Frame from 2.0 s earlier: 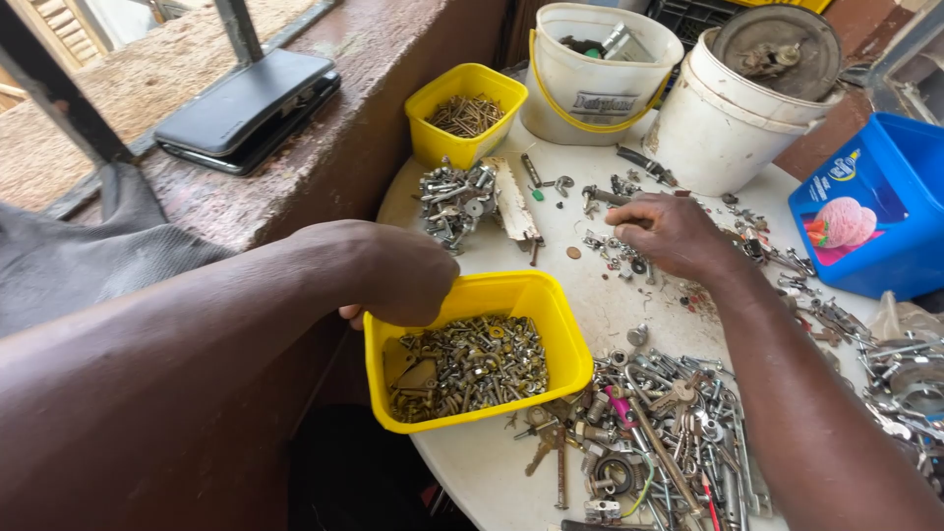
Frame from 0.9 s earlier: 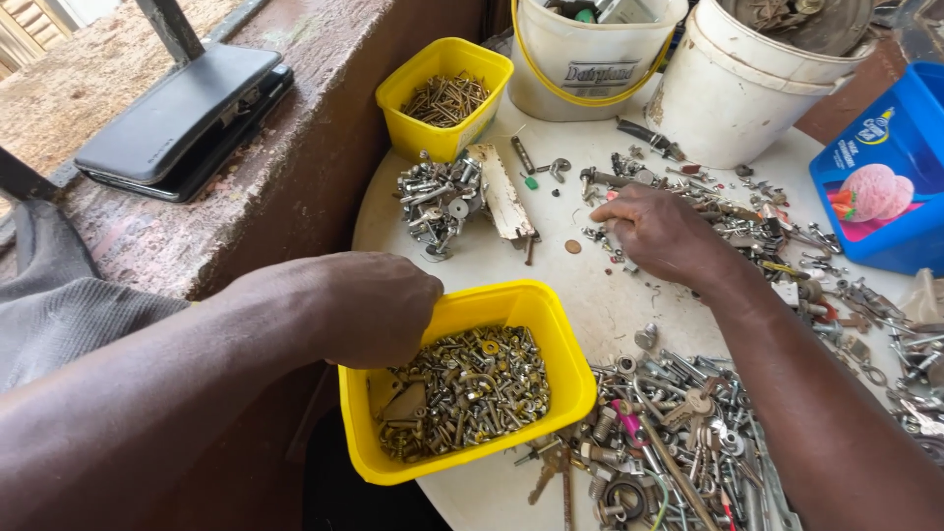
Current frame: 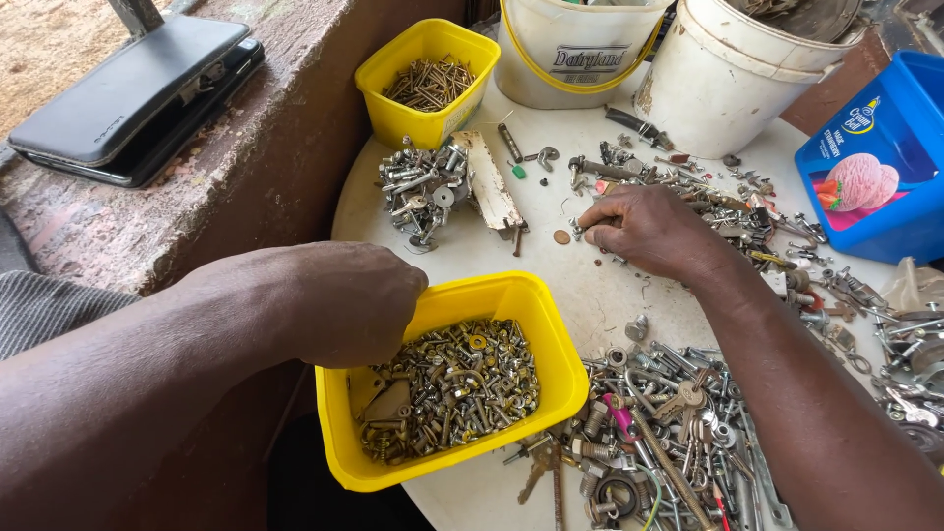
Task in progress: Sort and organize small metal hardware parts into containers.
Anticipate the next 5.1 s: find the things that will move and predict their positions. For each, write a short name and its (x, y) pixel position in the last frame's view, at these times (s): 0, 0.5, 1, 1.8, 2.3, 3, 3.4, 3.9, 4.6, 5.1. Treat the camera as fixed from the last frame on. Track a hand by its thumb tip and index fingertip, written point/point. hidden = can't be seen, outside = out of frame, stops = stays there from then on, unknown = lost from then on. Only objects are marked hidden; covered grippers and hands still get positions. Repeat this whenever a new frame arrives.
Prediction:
yellow plastic tub of small screws: (450, 381) (478, 355) (478, 350) stops
left hand: (387, 322)/(374, 324) (405, 305)/(415, 285) (423, 286)/(420, 283) (423, 290)/(406, 294) (424, 286)/(406, 293) (427, 287)/(409, 298) stops
right hand: (591, 229)/(581, 225) (596, 208)/(578, 198) (590, 211)/(574, 209) (579, 231)/(569, 228) (590, 226)/(578, 220) (615, 185)/(604, 175) (589, 224)/(581, 221) (608, 188)/(604, 193) (599, 219)/(593, 217) (590, 218)/(581, 216)

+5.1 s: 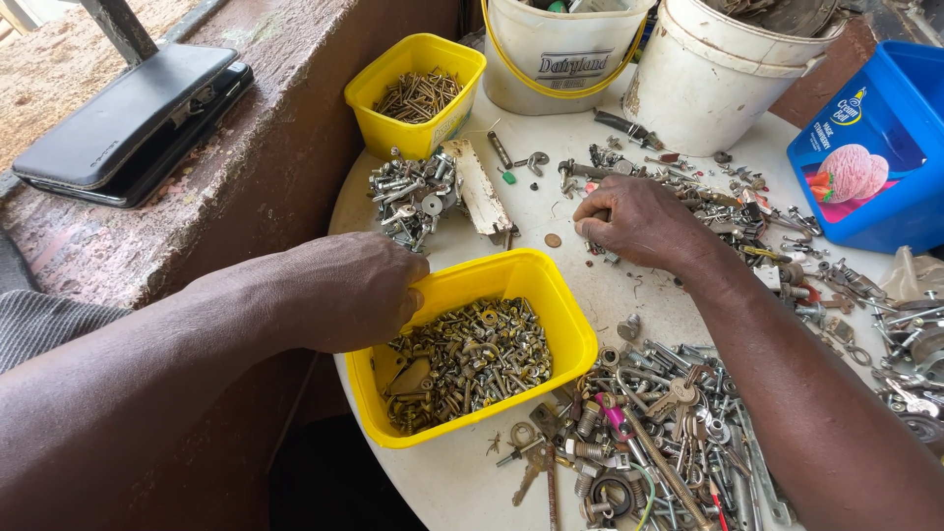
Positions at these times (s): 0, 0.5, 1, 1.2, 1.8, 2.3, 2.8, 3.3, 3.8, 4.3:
right hand: (583, 220)/(575, 219) (540, 271)/(525, 272) (623, 238)/(612, 241) (598, 247)/(585, 243) (590, 235)/(584, 241) (635, 241)/(620, 250) (626, 253)/(606, 250) (609, 270)/(603, 275) (671, 257)/(652, 259) (638, 261)/(625, 259)

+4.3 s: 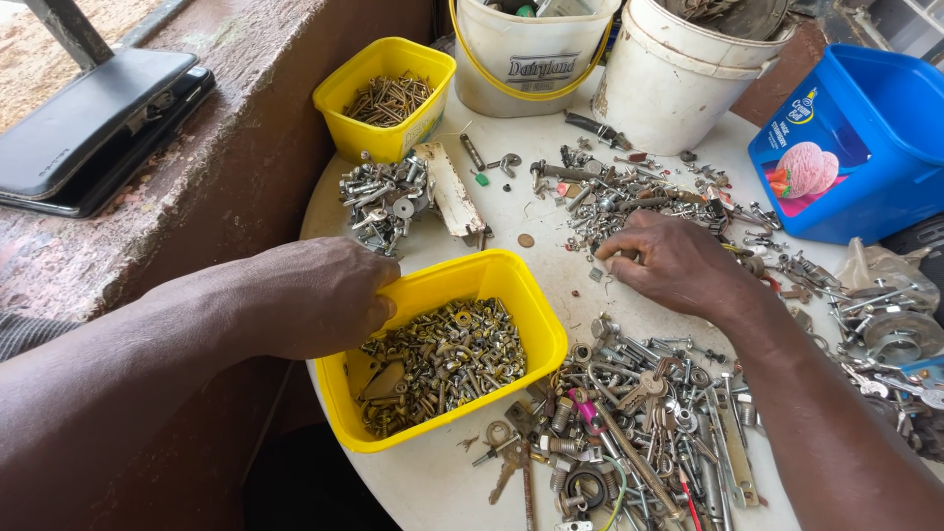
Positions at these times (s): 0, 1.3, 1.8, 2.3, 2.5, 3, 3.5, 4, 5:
short silver bolt: hidden (664, 237) (673, 341) stops
right hand: (613, 257)/(601, 256) (687, 248)/(667, 232) (678, 274)/(639, 256) (632, 264)/(606, 259) (611, 285)/(598, 288) (608, 254)/(591, 241) (644, 235)/(629, 238) (665, 260)/(652, 257) (662, 294)/(652, 290)

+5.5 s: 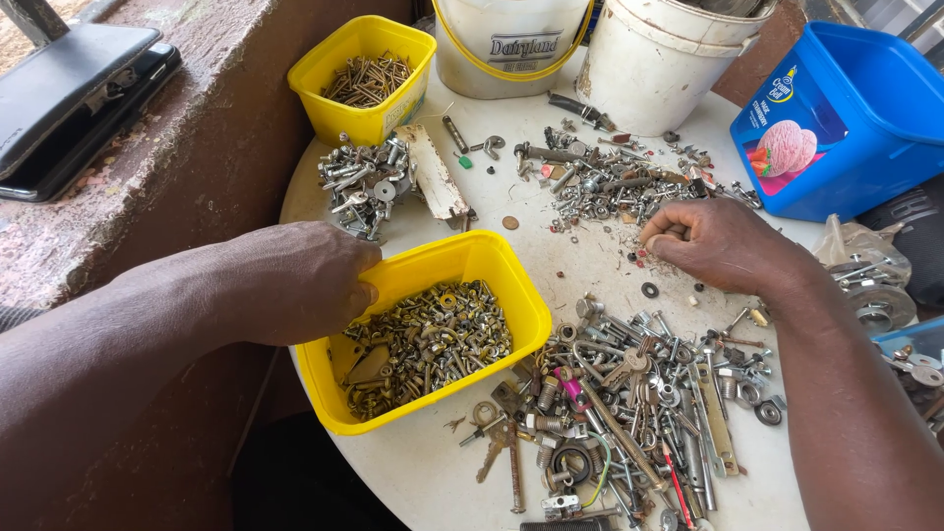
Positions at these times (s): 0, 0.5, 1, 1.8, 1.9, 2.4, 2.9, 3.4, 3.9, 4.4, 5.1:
black rubber washer: (649, 289) (649, 289) (647, 288) (600, 233) (602, 229) hidden hidden hidden hidden hidden hidden
right hand: (656, 246)/(643, 251) (648, 241)/(638, 244) (656, 289)/(654, 292) (610, 236)/(595, 222) (610, 232)/(595, 220) (595, 198)/(578, 180) (625, 193)/(603, 189) (620, 211)/(596, 201) (632, 199)/(620, 201) (644, 225)/(630, 224) (612, 211)/(601, 210)

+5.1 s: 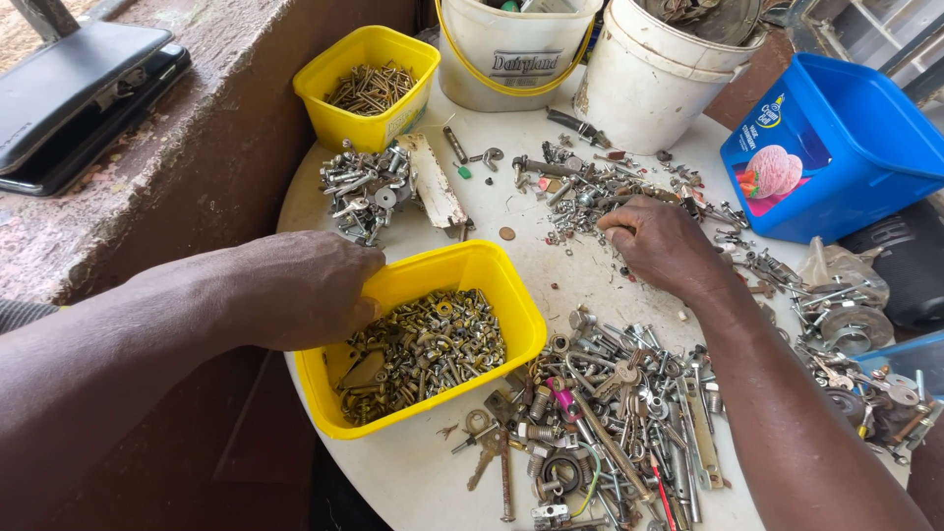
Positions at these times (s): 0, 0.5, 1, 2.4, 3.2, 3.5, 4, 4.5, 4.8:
right hand: (613, 229)/(601, 228) (625, 211)/(619, 201) (625, 195)/(612, 198) (594, 233)/(582, 226) (580, 217)/(563, 213) (487, 261)/(445, 272) (583, 232)/(562, 222) (575, 217)/(562, 216) (669, 187)/(656, 157)

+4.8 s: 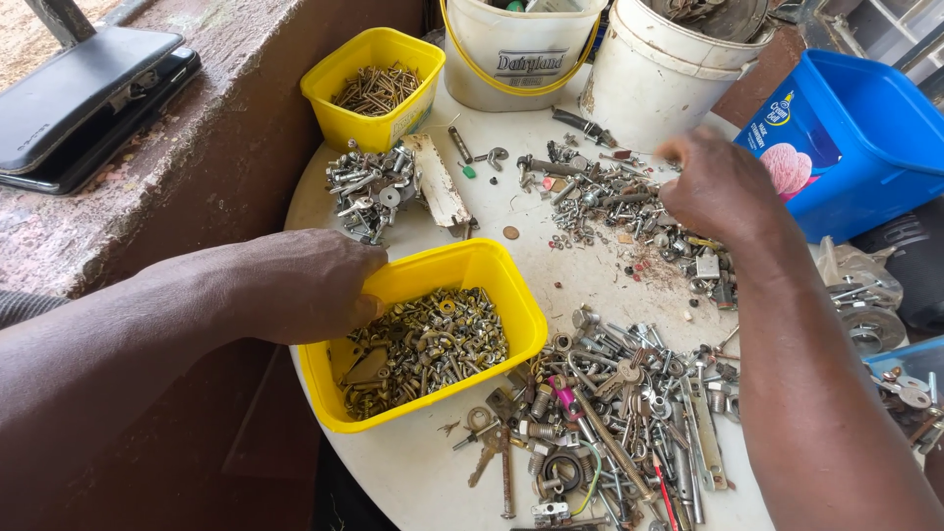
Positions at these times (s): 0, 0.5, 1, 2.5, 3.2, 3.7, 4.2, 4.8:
right hand: (676, 188)/(662, 158) (593, 239)/(589, 242) (622, 196)/(618, 190) (575, 227)/(562, 214) (570, 220)/(556, 218) (560, 231)/(543, 232) (560, 223)/(548, 223) (533, 217)/(509, 210)

